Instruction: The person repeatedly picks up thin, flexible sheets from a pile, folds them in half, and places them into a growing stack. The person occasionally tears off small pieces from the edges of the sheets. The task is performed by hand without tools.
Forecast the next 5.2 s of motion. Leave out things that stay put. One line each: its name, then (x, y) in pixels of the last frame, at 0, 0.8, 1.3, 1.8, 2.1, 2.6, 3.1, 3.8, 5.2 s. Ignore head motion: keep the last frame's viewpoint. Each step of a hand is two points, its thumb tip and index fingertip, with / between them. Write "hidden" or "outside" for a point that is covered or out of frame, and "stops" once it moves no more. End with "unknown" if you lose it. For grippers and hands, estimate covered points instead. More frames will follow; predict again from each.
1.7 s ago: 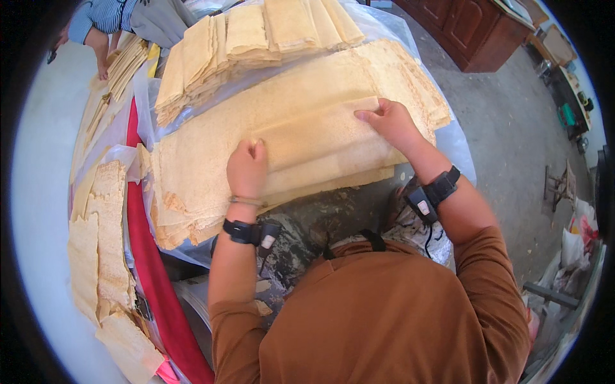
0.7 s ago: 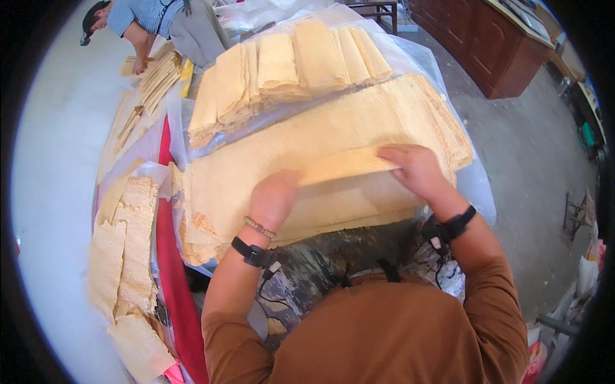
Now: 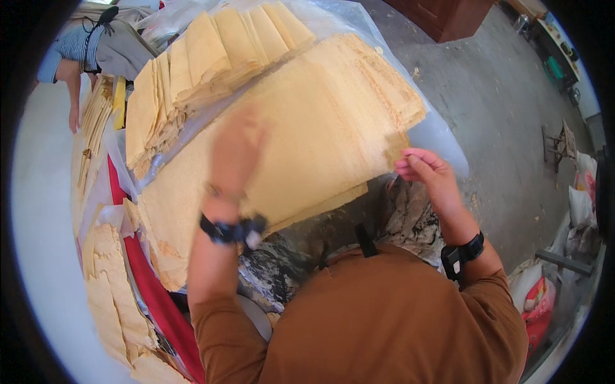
long yellow sheet: (288, 139) (283, 149) (285, 152) (284, 149) (284, 148) (287, 147) (278, 146) (272, 140) (260, 155)
left hand: (264, 127)/(247, 106) (334, 187)/(323, 166) (342, 177)/(333, 159) (350, 174)/(345, 172) (345, 167)/(344, 166) (341, 163)/(340, 157) (318, 154)/(316, 146) (318, 159)/(308, 147) (313, 141)/(308, 139)
right hand: (413, 156)/(402, 152) (395, 153)/(392, 153) (366, 163)/(361, 166) (358, 163)/(352, 170) (357, 164)/(353, 172) (361, 160)/(354, 171) (356, 178)/(360, 177) (332, 123)/(332, 123) (325, 93)/(325, 93)

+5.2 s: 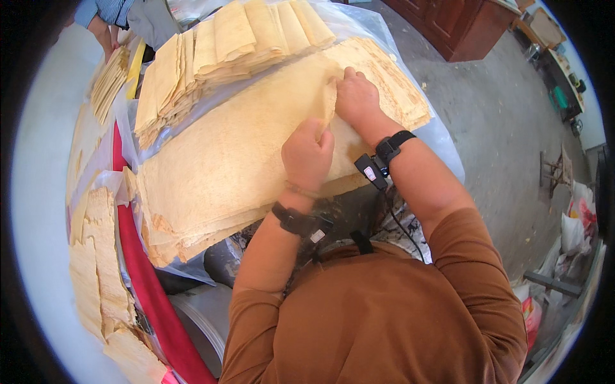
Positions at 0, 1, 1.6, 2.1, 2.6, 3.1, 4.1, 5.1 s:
long yellow sheet: (269, 139) (255, 148) (263, 139) (246, 151) (225, 161) (228, 160) (240, 159) (234, 159)
left hand: (324, 128)/(320, 126) (339, 137)/(335, 136) (232, 205)/(230, 199) (178, 206)/(167, 199) (187, 235)/(182, 231) (183, 236)/(187, 237) (183, 231)/(174, 226) (208, 204)/(191, 204)
right hand: (339, 89)/(338, 90) (323, 64)/(328, 73) (353, 81)/(366, 75) (255, 130)/(252, 122) (208, 227)/(196, 221) (218, 231)/(199, 231) (191, 183)/(199, 178) (184, 197)/(195, 197)

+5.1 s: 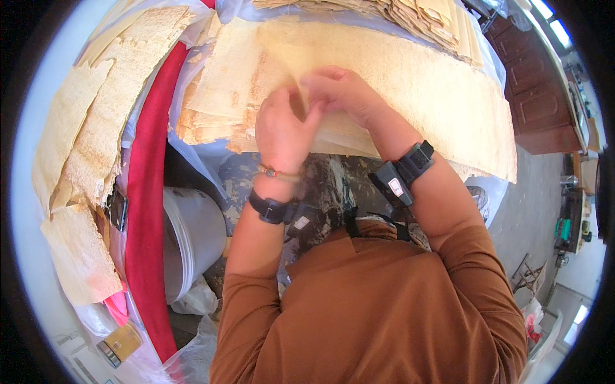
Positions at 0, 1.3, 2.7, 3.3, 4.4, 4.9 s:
long yellow sheet: (394, 86) (401, 88) (396, 87) (407, 86) (466, 79) (520, 109)
left hand: (320, 104)/(293, 91) (305, 102)/(296, 103) (300, 104)/(300, 96) (292, 98)/(297, 80) (320, 63)/(321, 48) (387, 100)/(388, 77)
right hand: (304, 78)/(307, 87) (308, 83)/(313, 92) (324, 76)/(325, 81) (355, 61)/(349, 72) (542, 88)/(530, 78) unknown

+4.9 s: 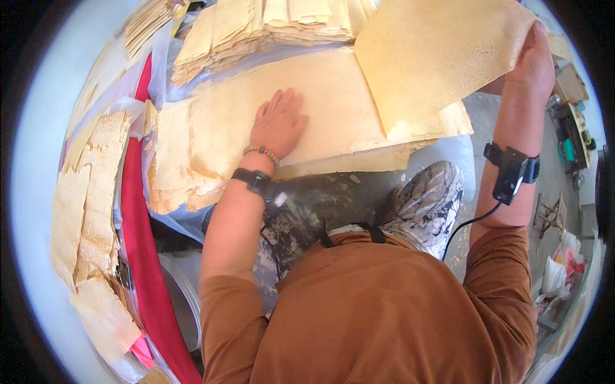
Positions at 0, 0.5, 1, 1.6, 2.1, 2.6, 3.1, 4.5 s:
long yellow sheet: (432, 58) (443, 69) (449, 77) (474, 82) (473, 95) (523, 127) (494, 63) (295, 100)
ragged yellow sheet piece: (69, 221) (69, 221) (69, 221) (69, 221) (69, 221) (69, 221) (69, 221) (60, 237)
left hand: (302, 119)/(298, 98) (364, 100)/(361, 82) (372, 102)/(364, 84) (370, 80)/(366, 65) (369, 81)/(369, 68) (368, 82)/(368, 68) (343, 80)/(336, 65) (104, 199)/(101, 197)
right hand: (536, 27)/(523, 14) (543, 38)/(535, 31) (560, 66)/(556, 59) (590, 126)/(584, 106) (587, 113)/(583, 106) unknown

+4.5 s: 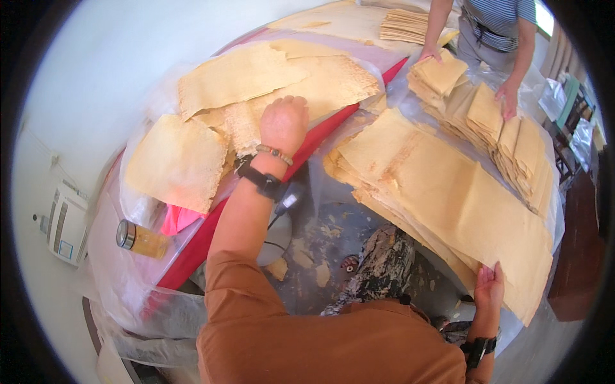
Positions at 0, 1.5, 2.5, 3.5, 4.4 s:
ragged yellow sheet piece: (240, 79) (412, 61) (492, 252) (526, 192) (535, 268)
left hand: (306, 110)/(303, 105) (321, 37)/(329, 33) (433, 258)/(461, 259) (467, 129)/(474, 126) (493, 252)/(507, 240)
right hand: (498, 264)/(493, 261) (475, 263)/(471, 245) (495, 283)/(489, 276) (495, 275)/(488, 257) (527, 278)/(522, 275)

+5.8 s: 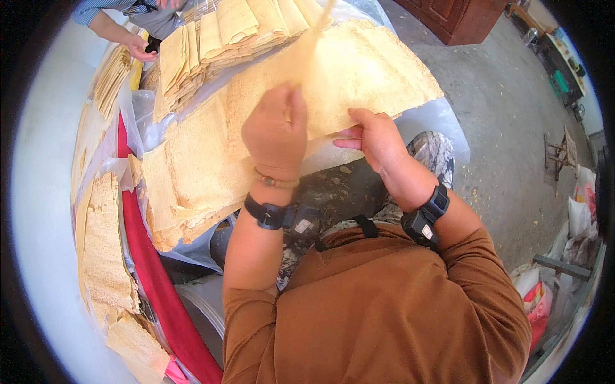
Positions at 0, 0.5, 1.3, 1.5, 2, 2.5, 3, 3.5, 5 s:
long yellow sheet: (213, 144) (213, 144) (213, 144) (213, 144) (213, 144) (213, 144) (229, 139) (245, 131) (221, 132)
ragged yellow sheet piece: (288, 67) (193, 99) (38, 278) (60, 268) (91, 281) stops
ragged yellow sheet piece: (351, 82) (343, 78) (337, 75) (328, 72) (338, 84) (327, 93) (319, 97) (291, 108) (301, 99)
left hand: (297, 91)/(291, 89) (153, 120)/(163, 113) unknown
right hand: (350, 104)/(339, 111) (393, 89)/(386, 83) (377, 79)/(369, 79) (370, 84)/(366, 85) (380, 86)/(375, 87) (361, 97)/(355, 95) (344, 111)/(339, 116) (305, 140)/(305, 147) (281, 146)/(269, 127)

